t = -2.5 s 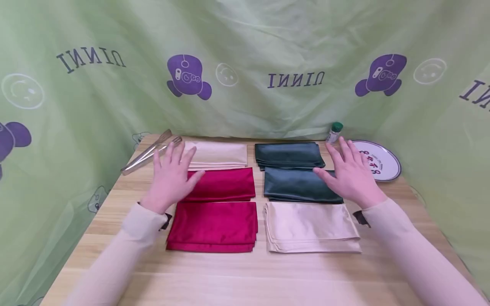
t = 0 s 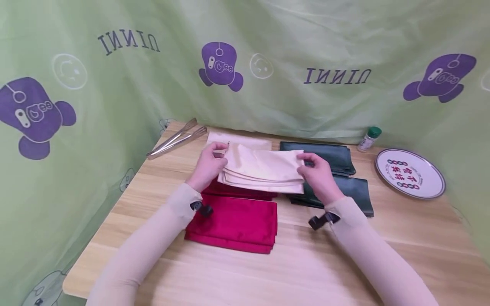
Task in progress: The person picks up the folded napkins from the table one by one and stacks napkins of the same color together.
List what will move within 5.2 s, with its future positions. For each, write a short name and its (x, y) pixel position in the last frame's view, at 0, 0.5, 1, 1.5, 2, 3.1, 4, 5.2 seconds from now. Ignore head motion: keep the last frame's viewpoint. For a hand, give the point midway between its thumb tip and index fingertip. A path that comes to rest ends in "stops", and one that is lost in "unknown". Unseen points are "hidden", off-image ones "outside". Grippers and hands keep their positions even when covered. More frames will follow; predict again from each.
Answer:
folded cream satin napkin: (263, 167) (241, 144) stops
folded red satin napkin: (234, 224) (234, 224) (234, 224) (234, 224) (234, 224) (233, 224) (236, 200) (239, 178)
left hand: (226, 155) (208, 135) (207, 139) (197, 148) (193, 183) (203, 209) (199, 190) (205, 164)
right hand: (299, 163) (273, 140) (273, 143) (273, 152) (276, 192) (262, 223) (271, 197) (282, 174)

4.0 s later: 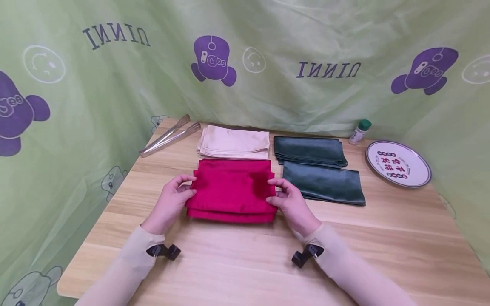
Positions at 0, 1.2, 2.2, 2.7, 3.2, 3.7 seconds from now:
folded red satin napkin: (232, 195) (234, 173) stops
folded dark green satin napkin: (322, 183) (322, 183) (322, 183) (331, 182) (329, 180) (323, 165)
left hand: (194, 186) (199, 160) (297, 171) (300, 170) (296, 166) (291, 154)
right hand: (267, 191) (277, 168) (370, 187) (354, 189) (357, 183) (356, 166)

